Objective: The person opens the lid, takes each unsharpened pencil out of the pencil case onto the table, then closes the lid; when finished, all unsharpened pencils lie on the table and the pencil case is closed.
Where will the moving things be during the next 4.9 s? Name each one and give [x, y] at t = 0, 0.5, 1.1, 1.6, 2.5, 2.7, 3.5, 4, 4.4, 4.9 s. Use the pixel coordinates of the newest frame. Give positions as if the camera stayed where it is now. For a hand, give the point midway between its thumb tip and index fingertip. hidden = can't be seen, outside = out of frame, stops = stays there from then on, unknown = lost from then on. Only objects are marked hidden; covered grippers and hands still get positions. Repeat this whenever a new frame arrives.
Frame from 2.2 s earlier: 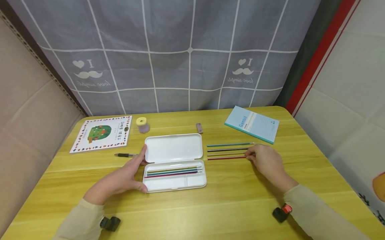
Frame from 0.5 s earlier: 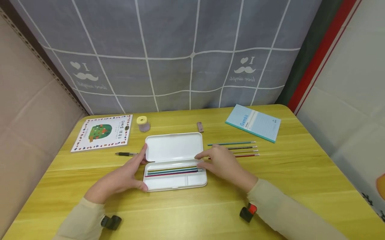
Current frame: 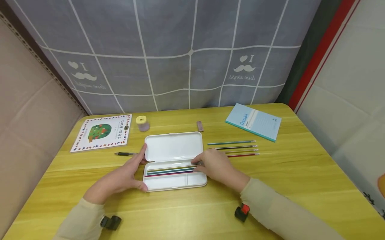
yellow striped pencil: [174, 168] [174, 169] [173, 169] [173, 171] [200, 160] [207, 159] [233, 158] [233, 161] stops
right hand: [191, 168] [191, 168] [189, 169] [189, 169] [216, 158] [223, 157] [249, 160] stops

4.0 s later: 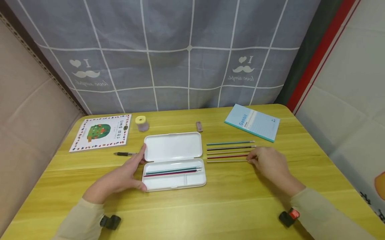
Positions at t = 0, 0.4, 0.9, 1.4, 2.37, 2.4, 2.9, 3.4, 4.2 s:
right hand: [249, 162] [249, 163] [249, 162] [249, 160] [215, 154] [213, 155] [192, 166] [189, 169] [188, 171]

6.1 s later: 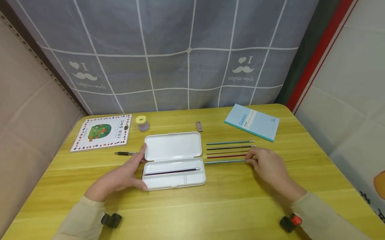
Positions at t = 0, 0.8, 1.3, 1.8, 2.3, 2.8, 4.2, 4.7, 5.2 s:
dark blue striped pencil: [173, 171] [173, 171] [173, 171] [173, 171] [173, 171] [173, 171] [173, 171] [173, 171] [191, 163]
right hand: [248, 162] [251, 166] [251, 166] [249, 166] [230, 161] [202, 164] [182, 171] [182, 171] [202, 162]

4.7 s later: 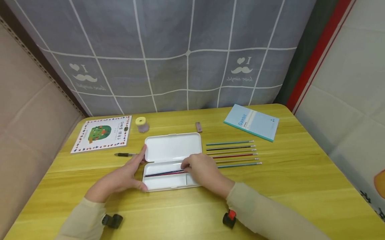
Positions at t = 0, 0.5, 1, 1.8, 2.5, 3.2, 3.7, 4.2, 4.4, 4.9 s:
dark blue striped pencil: [173, 172] [191, 163] [218, 162] [234, 167] [236, 170] stops
right hand: [182, 171] [202, 163] [230, 162] [245, 168] [246, 172] [238, 170] [207, 167] [185, 171] stops

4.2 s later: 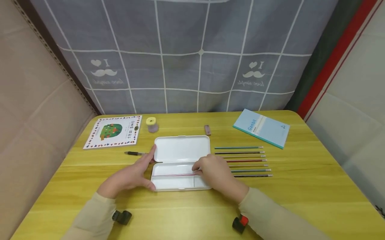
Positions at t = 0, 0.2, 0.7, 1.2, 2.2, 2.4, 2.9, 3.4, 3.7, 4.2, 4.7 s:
red striped pencil: [180, 175] [180, 175] [180, 174] [180, 173] [199, 168] [206, 170] [226, 175] [238, 177] [244, 177] [245, 180] [246, 180]
right hand: [193, 173] [191, 173] [192, 174] [190, 173] [211, 169] [219, 171] [239, 176] [251, 179] [257, 179] [259, 183] [259, 183]

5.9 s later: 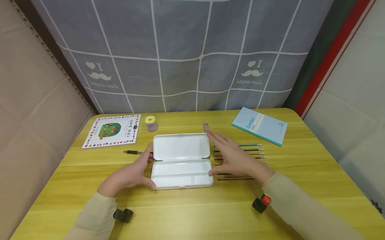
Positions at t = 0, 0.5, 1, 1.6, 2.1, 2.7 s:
white plastic pencil case: [182, 161] [182, 161] [181, 161] [183, 169] [179, 169] [178, 169]
left hand: [153, 164] [153, 163] [153, 164] [153, 164] [157, 169] [160, 173]
right hand: [207, 153] [203, 145] [206, 153] [215, 173] [213, 195] [212, 197]

